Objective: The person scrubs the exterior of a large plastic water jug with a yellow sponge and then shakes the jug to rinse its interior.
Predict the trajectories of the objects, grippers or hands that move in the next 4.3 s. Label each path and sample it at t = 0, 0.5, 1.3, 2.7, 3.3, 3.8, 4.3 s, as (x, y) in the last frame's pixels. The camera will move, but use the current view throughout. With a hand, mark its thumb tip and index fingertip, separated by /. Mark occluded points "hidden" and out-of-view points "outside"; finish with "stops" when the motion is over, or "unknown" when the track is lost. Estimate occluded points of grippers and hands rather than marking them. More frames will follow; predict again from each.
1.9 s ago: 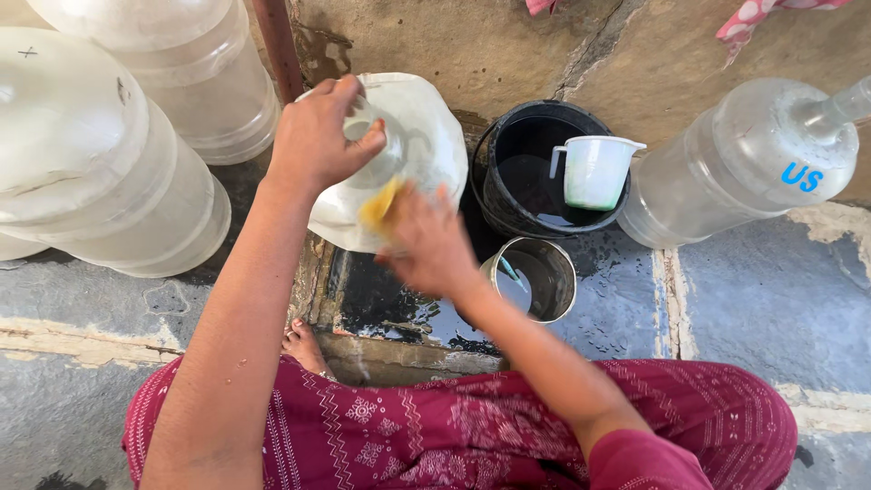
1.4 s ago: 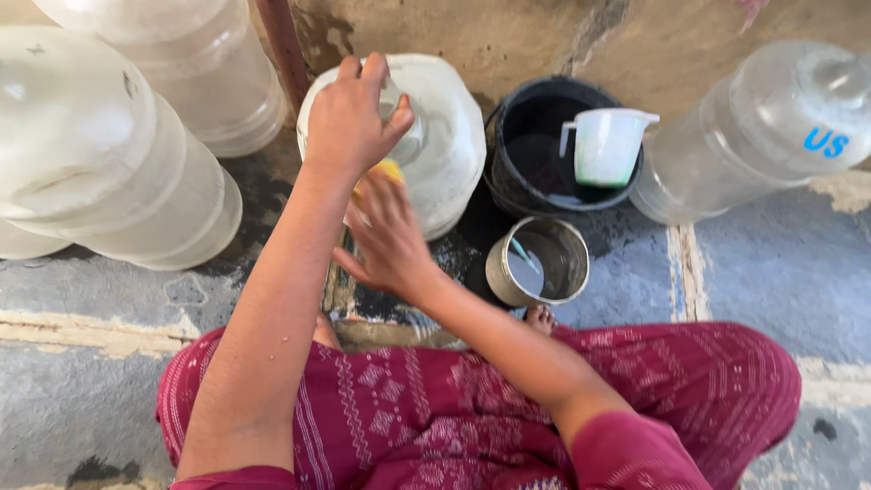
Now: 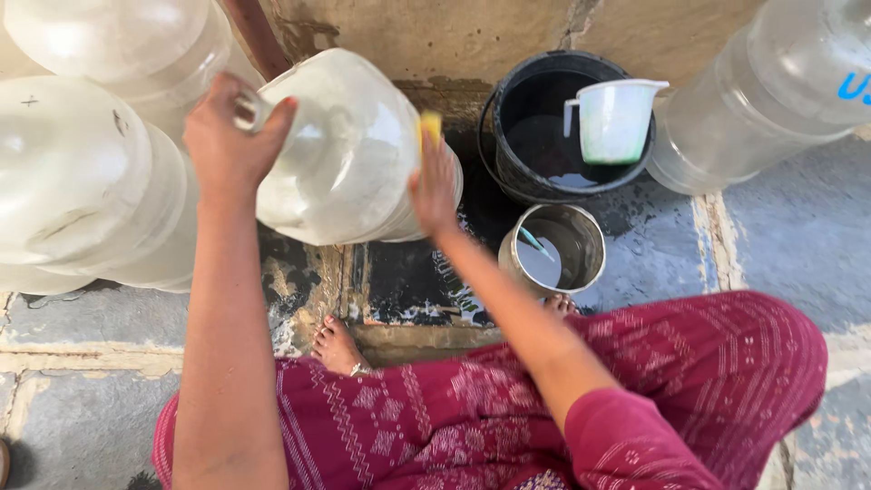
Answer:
large translucent plastic water jug: (347, 157) (332, 162) (371, 189) (328, 215) stops
yellow sponge: (430, 129) (447, 160) hidden (448, 166) hidden hidden (435, 164)
left hand: (287, 108)/(249, 105) (221, 140)/(200, 131) (211, 200)/(188, 224) (400, 158)/(383, 141) (388, 151)/(371, 138) stops
right hand: (407, 172)/(423, 128) (433, 169)/(439, 150) (463, 152)/(475, 165) (448, 190)/(442, 163) (456, 188)/(434, 203) (451, 182)/(437, 195) (475, 158)/(427, 164)

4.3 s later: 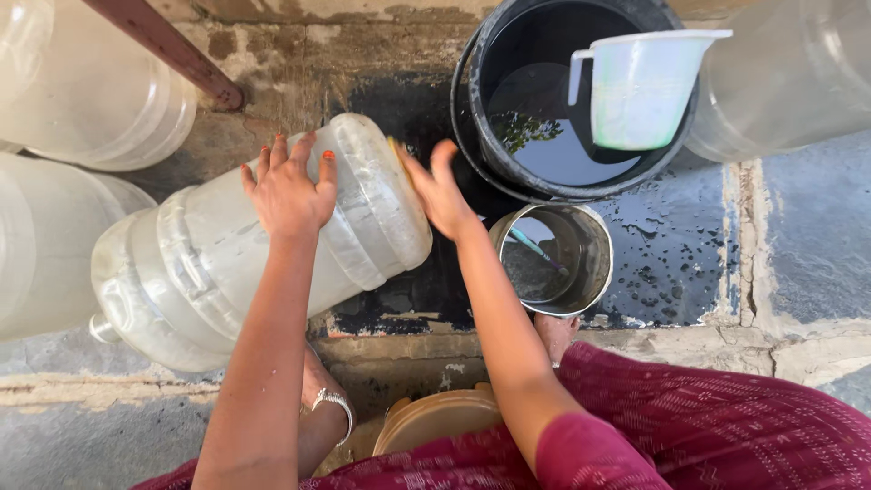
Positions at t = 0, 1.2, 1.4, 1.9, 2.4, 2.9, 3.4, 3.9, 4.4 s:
large translucent plastic water jug: (256, 248) (266, 250) (264, 253) (251, 250) (270, 251) (293, 230) (304, 220) (323, 212) (328, 223)
yellow sponge: (400, 157) (343, 105) (347, 106) (345, 131) (372, 180) (379, 118) (306, 132) (235, 208) (238, 264)
left hand: (328, 154)/(308, 133) (333, 149)/(318, 130) (327, 153)/(315, 133) (325, 149)/(304, 121) (232, 164)/(209, 159) (177, 203)/(154, 192) (167, 205)/(158, 190) (173, 204)/(169, 189) (182, 204)/(176, 190)
right hand: (453, 151)/(393, 152) (344, 102)/(344, 115) (347, 124)/(368, 132) (343, 158)/(338, 119) (362, 216)/(369, 160) (356, 137)/(386, 95) (283, 152)/(316, 154) (236, 258)/(233, 201) (238, 326)/(232, 262)

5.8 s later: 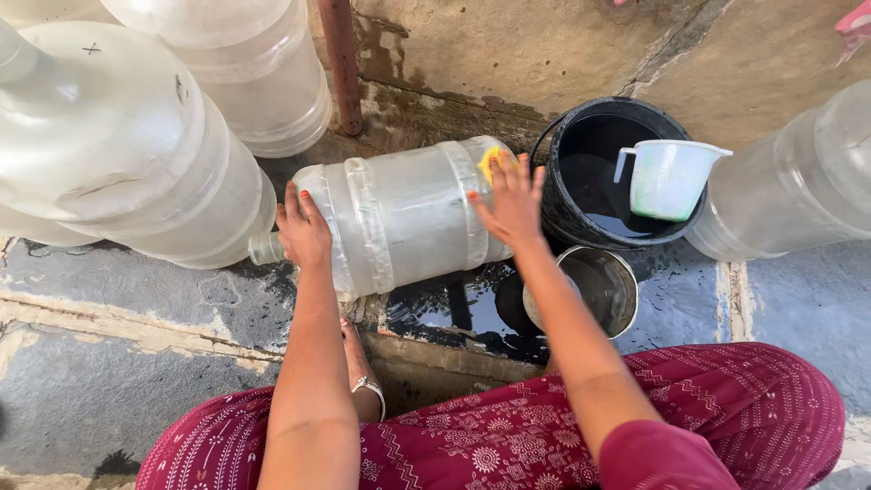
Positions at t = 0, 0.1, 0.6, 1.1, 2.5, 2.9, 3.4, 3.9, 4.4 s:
yellow sponge: (494, 163) (486, 168) (490, 205) (521, 166) (336, 199) (451, 178) (534, 195) (520, 167) (450, 174)
left hand: (307, 194)/(291, 184) (307, 194)/(291, 183) (303, 193)/(291, 184) (316, 204)/(273, 207) (303, 200)/(294, 187) (304, 196)/(292, 185) (291, 203)/(276, 198) (318, 209)/(281, 223) (313, 213)/(284, 210)
right hand: (460, 193)/(490, 153) (452, 202)/(493, 155) (456, 235)/(492, 196) (492, 165)/(529, 167) (330, 235)/(322, 205) (418, 209)/(449, 176) (503, 207)/(538, 195) (485, 172)/(527, 166) (435, 199)/(448, 182)

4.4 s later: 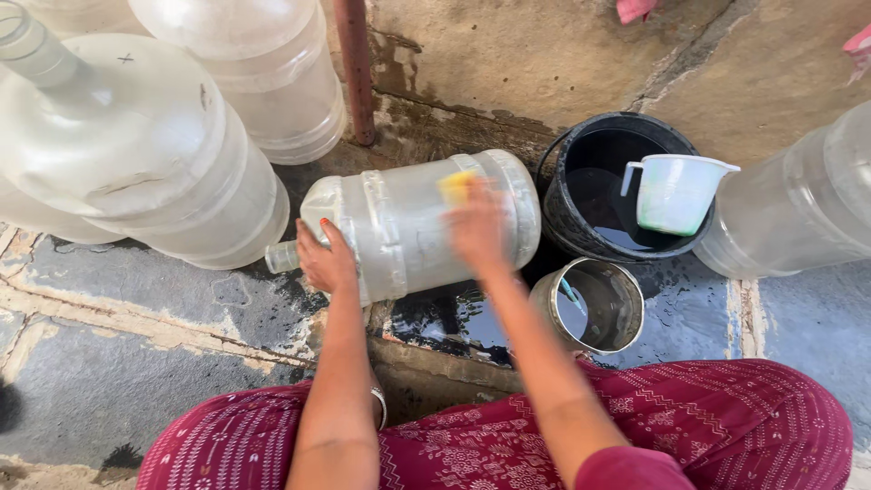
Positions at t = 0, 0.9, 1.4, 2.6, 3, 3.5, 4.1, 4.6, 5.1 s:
large translucent plastic water jug: (415, 226) (416, 221) (413, 220) (417, 236) (410, 230) (419, 244) (419, 233) stops
yellow sponge: (460, 186) (464, 212) (543, 223) (458, 202) (452, 225) (541, 209) (373, 181) (490, 202) (428, 266)
left hand: (327, 223)/(298, 220) (319, 211)/(309, 200) (295, 227)/(292, 225) (323, 211)/(299, 208) (304, 210)/(290, 205) (323, 233)/(292, 241) (328, 220)/(294, 229) (326, 214)/(293, 225) (322, 217)/(288, 225)
right hand: (445, 211)/(458, 194) (424, 246)/(462, 208) (518, 227)/(537, 216) (425, 236)/(451, 201) (425, 266)/(449, 225) (515, 204)/(546, 211) (368, 195)/(372, 177) (473, 237)/(496, 202) (415, 316)/(419, 279)

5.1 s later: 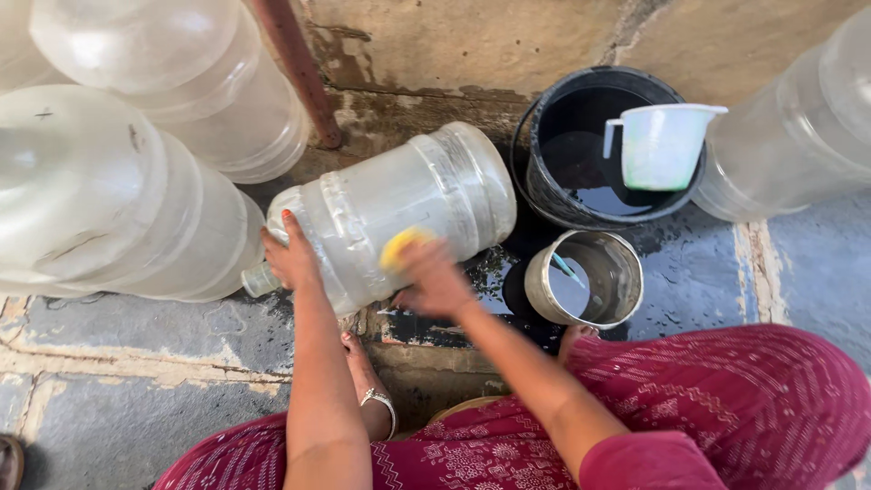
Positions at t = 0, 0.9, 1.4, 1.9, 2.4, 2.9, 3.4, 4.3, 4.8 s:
yellow sponge: (406, 248) (359, 218) (452, 192) (347, 152) (446, 196) (393, 218) (335, 242) (443, 142) (355, 223)
left hand: (289, 217)/(259, 230) (301, 223)/(275, 229) (302, 209)/(276, 217) (281, 209)/(283, 212) (277, 215)/(289, 214) (289, 236)/(279, 248) (301, 219)/(260, 230) (298, 215)/(265, 221) (285, 215)/(264, 221)
right hand: (400, 300)/(399, 262) (349, 287)/(359, 230) (424, 241)/(448, 212) (330, 169)/(334, 162) (431, 243)/(441, 200) (498, 181)/(518, 187) (338, 271)/(336, 254) (437, 148)/(448, 136) (362, 264)/(349, 228)

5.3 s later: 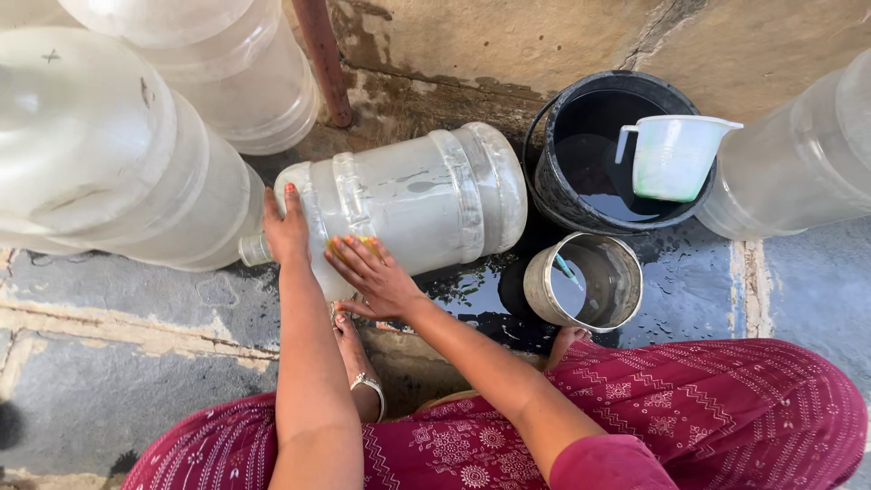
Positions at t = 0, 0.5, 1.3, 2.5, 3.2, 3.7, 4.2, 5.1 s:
large translucent plastic water jug: (395, 207) (387, 197) (398, 212) (369, 205) (361, 190) (363, 190) (358, 181) (346, 224)
yellow sponge: (351, 246) (524, 195) (382, 200) (331, 225) (333, 215) (376, 253) (469, 274) (492, 301)
left hand: (291, 186)/(267, 189) (273, 212)/(261, 205) (306, 199)/(282, 181) (238, 174)/(209, 169) (351, 172)/(311, 123) (352, 175)/(295, 122) (353, 137)/(274, 105) (165, 176)/(90, 123)
right hand: (344, 300)/(334, 251) (516, 186)/(519, 187) (369, 262)/(389, 218) (313, 306)/(331, 230) (320, 293)/(328, 220) (407, 260)/(360, 265) (471, 279)/(466, 263) (510, 208)/(471, 209)

